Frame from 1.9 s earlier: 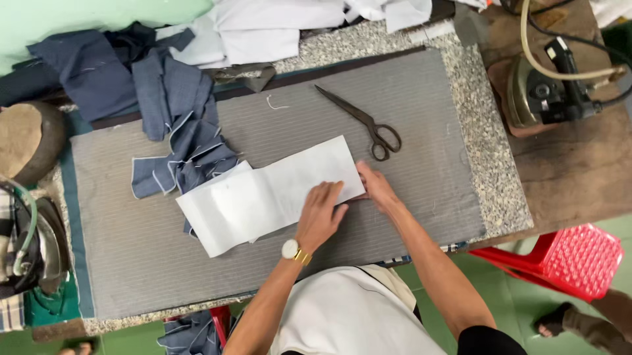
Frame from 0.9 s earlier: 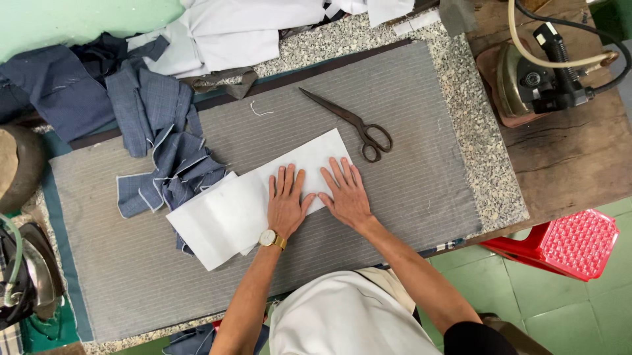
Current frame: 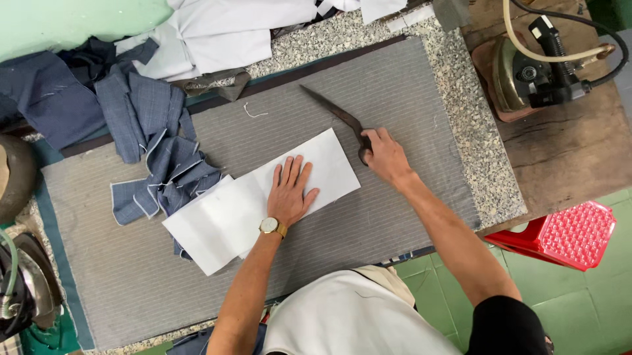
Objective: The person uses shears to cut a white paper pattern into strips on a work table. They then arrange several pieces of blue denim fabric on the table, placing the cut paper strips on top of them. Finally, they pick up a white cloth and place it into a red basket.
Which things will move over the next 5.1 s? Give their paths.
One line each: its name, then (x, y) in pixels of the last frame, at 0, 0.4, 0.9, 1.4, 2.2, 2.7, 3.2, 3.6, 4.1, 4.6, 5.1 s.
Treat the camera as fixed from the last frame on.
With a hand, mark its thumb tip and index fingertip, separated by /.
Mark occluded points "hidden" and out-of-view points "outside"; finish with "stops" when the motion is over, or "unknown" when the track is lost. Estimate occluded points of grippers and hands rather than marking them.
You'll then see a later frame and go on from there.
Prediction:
large dark shears: (351, 122) (373, 184) (387, 240) (375, 233) (368, 224) (367, 223) (368, 221) (368, 221) (368, 221) (359, 210) (356, 206)
right hand: (367, 155)/(364, 138) (376, 217)/(377, 198) (398, 272)/(402, 286) (382, 265)/(387, 253) (373, 254)/(380, 242) (371, 254)/(379, 241) (372, 251)/(382, 239) (373, 251)/(382, 240) (374, 252)/(381, 240) (363, 238)/(367, 228) (360, 234)/(364, 225)

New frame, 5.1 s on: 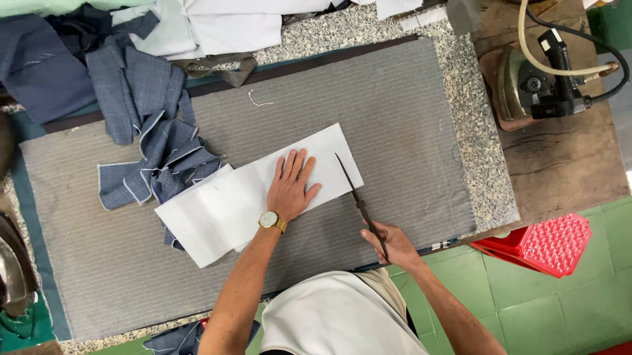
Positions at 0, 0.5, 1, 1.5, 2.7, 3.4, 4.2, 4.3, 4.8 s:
large dark shears: (359, 204) (353, 195) (348, 182) (353, 200) (359, 232) (355, 224) (350, 210) (346, 205) (344, 201)
right hand: (361, 233)/(364, 224) (356, 223)/(358, 214) (349, 205)/(350, 201) (365, 225)/(361, 234) (365, 259)/(364, 251) (360, 250)/(362, 243) (354, 236)/(355, 232) (350, 231)/(352, 228) (348, 224)/(351, 222)

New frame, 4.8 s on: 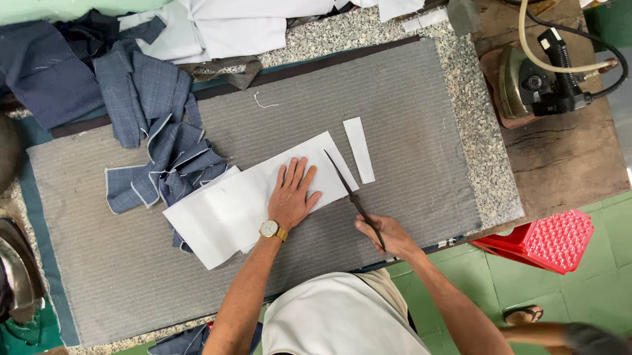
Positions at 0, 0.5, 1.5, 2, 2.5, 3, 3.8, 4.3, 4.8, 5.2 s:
large dark shears: (354, 199) (350, 193) (410, 143) (402, 147) stops
large white sheet: (261, 199) (261, 199) (257, 200) (231, 207) (270, 198) (264, 196) (290, 181) (239, 119) (178, 8) outside
left hand: (322, 193)/(315, 166) (322, 194)/(315, 167) (198, 249)/(168, 250) (177, 238)/(168, 232) (252, 214)/(219, 207) (261, 222)/(234, 222) (283, 211)/(288, 216) (259, 138)/(259, 130) (193, 20)/(187, 10) outside
right hand: (356, 224)/(358, 222) (350, 219)/(352, 217) (405, 173)/(417, 159) (377, 181)/(377, 169) (296, 192)/(307, 174) (297, 201)/(311, 179) (290, 185)/(263, 184) (249, 144)/(251, 97) (207, 58)/outside (230, 2)/outside

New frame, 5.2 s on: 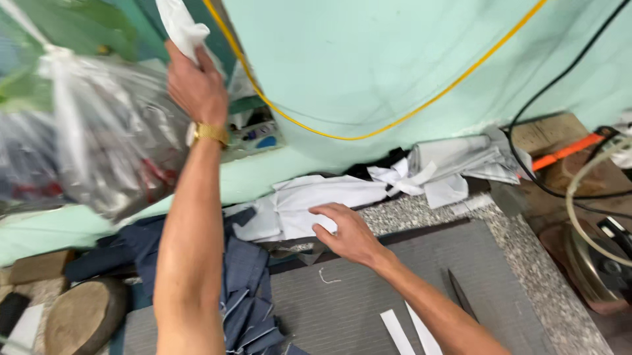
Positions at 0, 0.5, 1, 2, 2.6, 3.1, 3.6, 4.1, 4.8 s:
large dark shears: (461, 298) (461, 298) (465, 326) outside outside outside outside outside outside
large white sheet: (183, 28) (221, 71) hidden hidden hidden hidden hidden hidden hidden
white strip: (425, 333) (425, 333) (425, 333) outside outside outside outside (346, 317) (346, 317)
white strip: (397, 333) (397, 333) (397, 333) (397, 333) (397, 333) (397, 333) (397, 333) (397, 333) outside
left hand: (198, 47)/(184, 51) (231, 94)/(223, 101) (401, 292)/(383, 284) outside outside outside (371, 352)/outside (396, 313)/(375, 318) outside
right hand: (315, 227)/(310, 211) (454, 299)/(447, 286) outside outside outside outside outside outside outside

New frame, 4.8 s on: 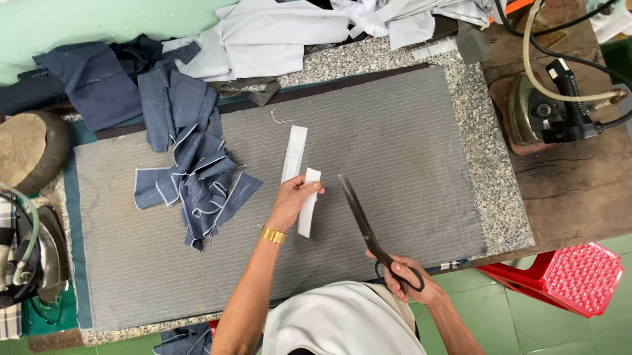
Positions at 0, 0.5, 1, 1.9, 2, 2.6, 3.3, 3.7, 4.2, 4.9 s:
large dark shears: (371, 242) (366, 254) (378, 248) (391, 126) stops
white strip: (293, 154) (293, 154) (293, 154) (293, 154) (293, 154) (293, 154) (293, 154) (293, 154) (293, 157) (291, 120)
white strip: (308, 202) (307, 206) (330, 211) (315, 171) (315, 171) (315, 171) (315, 171) (314, 153) (314, 142) (310, 127)
rectangular blue denim piece: (236, 199) (236, 199) (236, 199) (236, 199) (236, 199) (236, 199) (236, 199) (236, 199) (236, 199) (236, 183)
left hand: (320, 185)/(318, 184) (322, 192)/(322, 195) (347, 208)/(343, 211) (362, 173)/(348, 164) (362, 177)/(348, 172) (375, 197)/(361, 183) (251, 202)/(240, 191) (257, 202)/(248, 192) (256, 204)/(248, 192) (250, 185)/(245, 175)
right hand: (390, 264)/(367, 254) (395, 274)/(363, 267) (413, 266)/(375, 262) (507, 142)/(525, 121) (532, 136)/(571, 109) (475, 143)/(485, 134) (327, 170)/(330, 155) (310, 170)/(304, 157) (302, 153)/(289, 151) (298, 163)/(293, 146)

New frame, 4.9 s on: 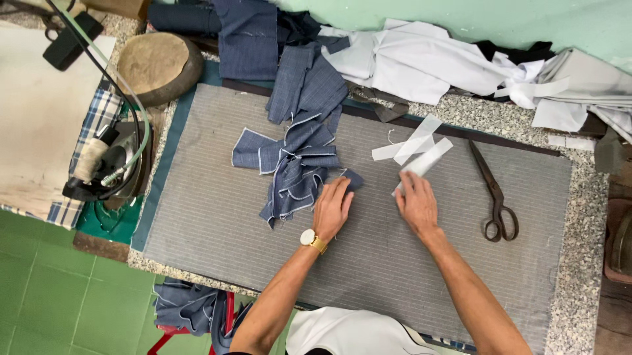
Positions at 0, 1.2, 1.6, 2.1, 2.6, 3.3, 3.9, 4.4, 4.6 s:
white strip: (425, 163) (418, 175) stops
rectangular blue denim piece: (338, 184) (324, 221) (427, 256) (416, 269) (408, 275) stops
white-edged blue denim piece: hidden hidden hidden hidden hidden (309, 200) (279, 167) (316, 199) (387, 208)
left hand: (352, 192)/(351, 181) (334, 196)/(335, 193) (422, 257)/(423, 241) (388, 272)/(393, 268) (335, 225)/(331, 218) (320, 204)/(317, 202) (276, 169)/(276, 170) (299, 188)/(303, 183) (382, 204)/(383, 204)
right hand: (397, 190)/(400, 173) (412, 220)/(399, 206) (450, 249)/(446, 239) (444, 288)/(441, 285) (453, 270)/(454, 260) (440, 267)/(448, 251) stops

